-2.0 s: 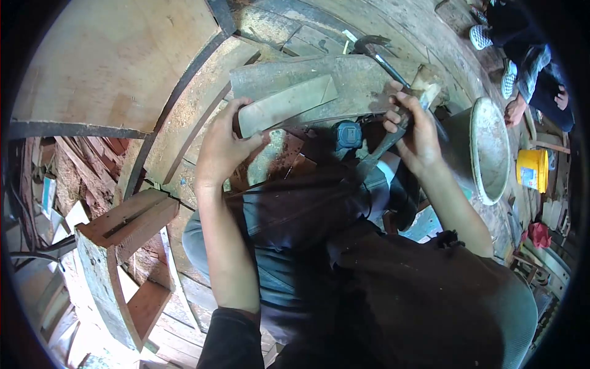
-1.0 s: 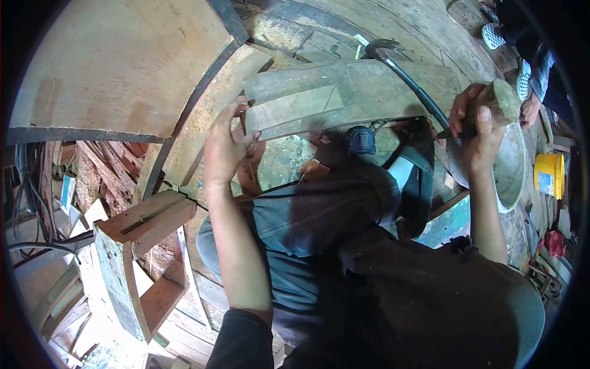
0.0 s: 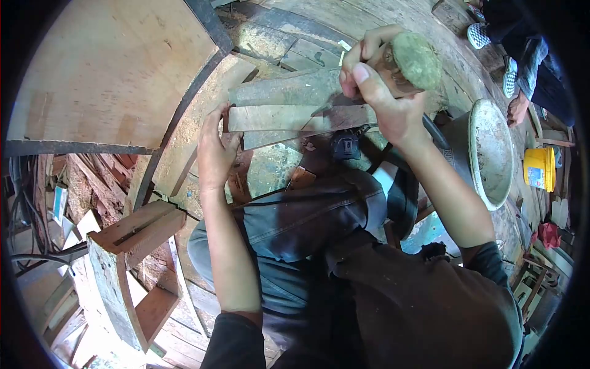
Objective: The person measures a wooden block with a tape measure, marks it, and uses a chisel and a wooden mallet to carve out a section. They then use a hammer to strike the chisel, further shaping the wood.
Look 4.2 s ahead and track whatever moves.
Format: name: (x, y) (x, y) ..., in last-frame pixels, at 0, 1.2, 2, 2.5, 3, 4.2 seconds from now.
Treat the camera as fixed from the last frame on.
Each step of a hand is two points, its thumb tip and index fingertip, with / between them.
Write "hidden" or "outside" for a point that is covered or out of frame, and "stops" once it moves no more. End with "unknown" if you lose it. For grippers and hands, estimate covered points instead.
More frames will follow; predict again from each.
small rectangular wooden block: (275, 118) (253, 130) stops
wooden-handled chisel: (380, 77) (351, 62) (368, 69) (335, 57) (338, 48) (367, 65)
claw hammer with black grip: (435, 132) hidden (424, 93) (535, 68) (527, 134) (512, 135)
left hand: (237, 134)/(227, 103) (376, 73)/(360, 5) (401, 91)/(390, 62) (377, 78)/(379, 43) (379, 72)/(387, 35) (396, 89)/(392, 58)
right hand: (351, 67)/(363, 51) (346, 109)/(353, 64) (425, 116)/(423, 124) (539, 109)/(527, 97) (508, 159)/(497, 105) (502, 166)/(494, 132)

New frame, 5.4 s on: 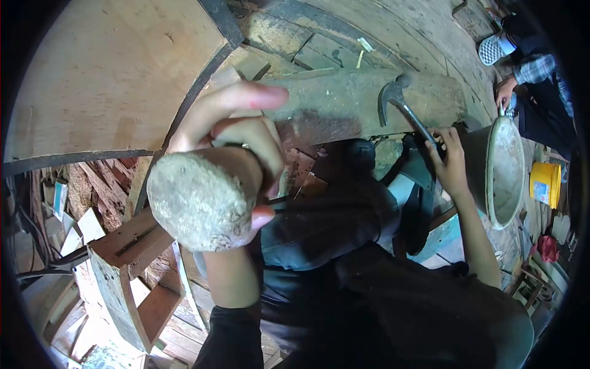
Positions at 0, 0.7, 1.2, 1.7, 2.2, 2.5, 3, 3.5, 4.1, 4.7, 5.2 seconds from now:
small rectangular wooden block: (225, 80) (225, 80) (225, 80) (229, 85) (251, 111) (271, 119) (281, 111) (283, 119) stops
wooden-handled chisel: (226, 180) (350, 185) (366, 177) (338, 202) (376, 182) (415, 177) (421, 167) (378, 118) (348, 122) (333, 109) (345, 128)
claw hammer with black grip: (417, 125) (406, 162) stops
left hand: (285, 231)/(273, 83) (401, 222)/(420, 182) (292, 107)/(279, 67) (274, 92)/(271, 68) (232, 96)/(208, 78) (258, 99)/(234, 73) (265, 100)/(226, 78) (254, 115)/(224, 92) (257, 115)/(226, 91) (255, 112)/(225, 85) (254, 113)/(229, 86)
right hand: (430, 143)/(433, 132) (461, 191)/(441, 140) (417, 197)/(423, 145) (384, 227)/(359, 214) (414, 215)/(412, 184) (461, 202)/(483, 166) (480, 198)/(516, 122) (456, 150)/(463, 77) (426, 148)/(414, 67) (401, 103)/(357, 10) (398, 151)/(366, 64)

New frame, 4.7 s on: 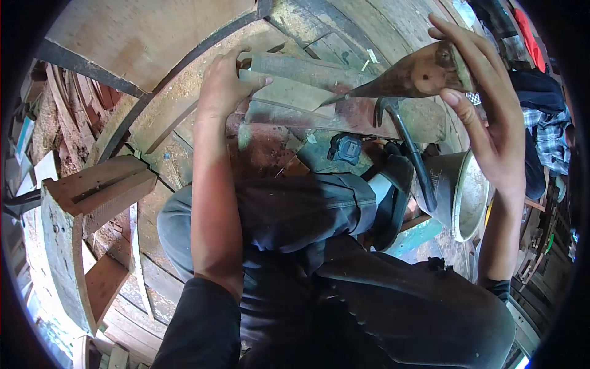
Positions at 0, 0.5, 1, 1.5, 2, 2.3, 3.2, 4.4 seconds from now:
small rectangular wooden block: (289, 94) (285, 93) (288, 94) (275, 90) stops
wooden-handled chisel: (392, 82) (403, 97) (406, 98) (423, 77) (401, 66) (402, 56) (391, 56) (403, 66)
claw hammer with black grip: (411, 150) (411, 150) (411, 150) (411, 150) (411, 150) (406, 140) hidden (563, 140)
left hand: (266, 80)/(244, 46) (263, 82)/(247, 49) (269, 83)/(248, 52) (369, 116)/outside (425, 94)/(422, 59) (425, 87)/(418, 59) (414, 87)/(408, 68) (420, 99)/(428, 76)
right hand: (444, 94)/(439, 28) (436, 126)/(433, 61) (426, 127)/(415, 66) (417, 93)/(415, 10) (448, 115)/(463, 81) (407, 161)/(420, 147) (568, 196)/(562, 178) (556, 196)/(549, 187)

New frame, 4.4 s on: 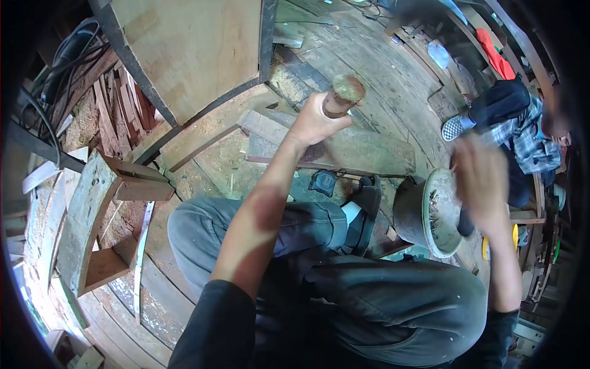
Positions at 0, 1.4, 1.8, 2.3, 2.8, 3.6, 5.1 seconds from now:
wooden-handled chisel: (336, 103) (308, 131) (287, 117) (301, 120) (329, 99) (303, 130) (309, 150)
claw hammer with black grip: (452, 92) hidden hidden hidden (475, 181) (434, 189) (377, 183)
left hand: (350, 122)/(356, 106) (330, 122)/(312, 82) (303, 103)/(282, 73) (320, 98)/(302, 67) (358, 87)/(342, 72) (315, 150)/(333, 126) (319, 137)/(321, 129)
right hand: (482, 145)/(479, 146) (391, 290)/(386, 288) (401, 296)/(397, 293) (419, 296)/(415, 292) (475, 202)/(476, 190) (413, 195)/(412, 194) (389, 193)/(386, 184)

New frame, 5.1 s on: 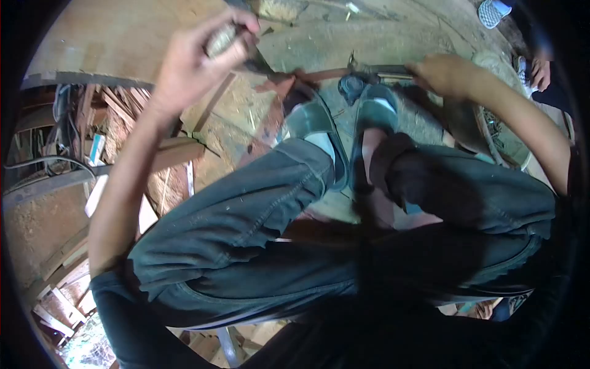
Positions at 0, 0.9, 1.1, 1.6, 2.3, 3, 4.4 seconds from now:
small rectangular wooden block: (279, 82) (279, 82) (279, 82) (279, 82) (279, 82) (279, 82) (265, 71)
wooden-handled chisel: (246, 57) (234, 50) (239, 44) (250, 40) (256, 48) (244, 52) (229, 59)
claw hammer with black grip: (395, 71) (409, 71) (410, 69) (419, 72) (431, 76) stops
left hand: (246, 39)/(252, 30) (241, 35)/(245, 7) (246, 35)/(250, 13) (255, 36)/(258, 18) (263, 37)/(263, 16) (254, 45)/(250, 29) (223, 55)/(233, 38)
right hand: (421, 83)/(415, 73) (433, 84)/(433, 77) (436, 85)/(430, 69) unknown

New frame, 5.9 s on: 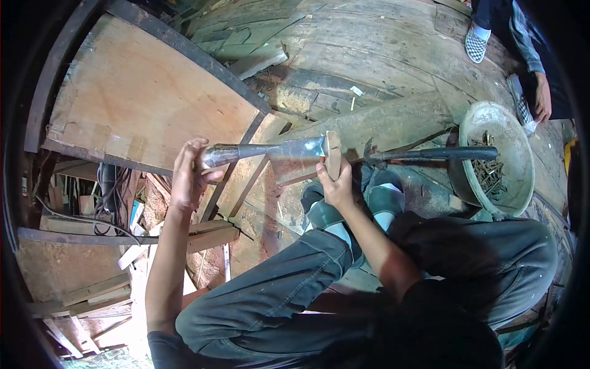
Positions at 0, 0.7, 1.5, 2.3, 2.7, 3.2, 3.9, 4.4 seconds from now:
small rectangular wooden block: (333, 155) (315, 163) (321, 176) (291, 187) (286, 188) (282, 190) (278, 181) (309, 181)
wooden-handled chisel: (261, 150) (243, 155) (231, 146) (236, 168) (247, 175) (251, 178) (246, 178) (245, 173)
left hand: (194, 139)/(204, 143) (174, 143)/(174, 140) (172, 144)/(171, 140) (219, 155)/(213, 144) (255, 175)/(247, 146) (271, 187)/(260, 145) (263, 182)/(259, 153) (247, 165)/(238, 137)
right hand: (317, 167)/(320, 160) (308, 179)/(307, 169) (323, 163)/(301, 158) (302, 194)/(284, 175) (300, 195)/(292, 179) (296, 199)/(288, 178) (288, 191)/(288, 165) (316, 169)/(318, 164)

